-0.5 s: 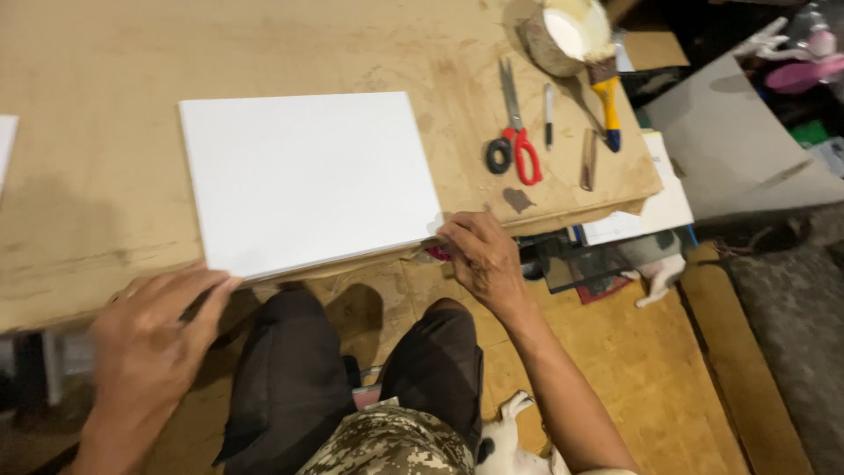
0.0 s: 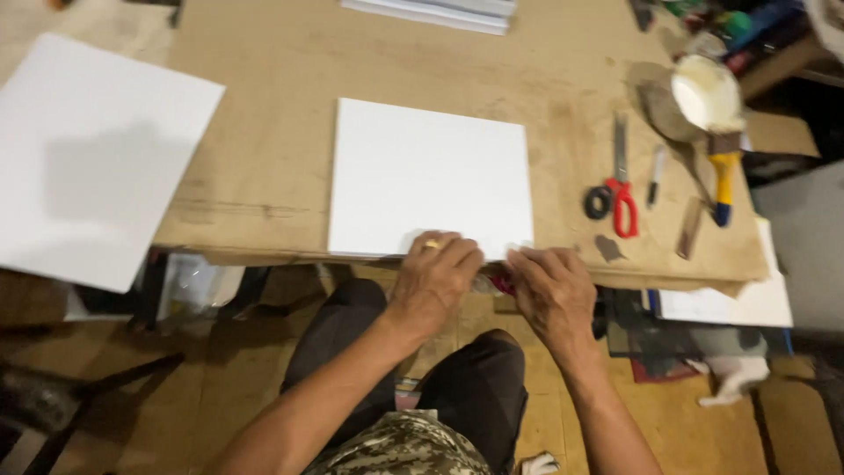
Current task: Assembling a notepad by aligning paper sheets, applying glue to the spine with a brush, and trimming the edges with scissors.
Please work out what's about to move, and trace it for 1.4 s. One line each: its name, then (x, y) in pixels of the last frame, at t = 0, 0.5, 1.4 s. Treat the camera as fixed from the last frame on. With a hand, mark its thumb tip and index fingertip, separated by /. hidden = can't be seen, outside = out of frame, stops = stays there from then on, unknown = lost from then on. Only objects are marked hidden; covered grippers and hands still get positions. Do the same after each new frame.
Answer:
left hand: (471, 268)/(475, 262) (321, 260)/(336, 254) (375, 254)/(376, 248)
right hand: (516, 269)/(509, 260) (510, 262)/(508, 257) (547, 274)/(534, 260)

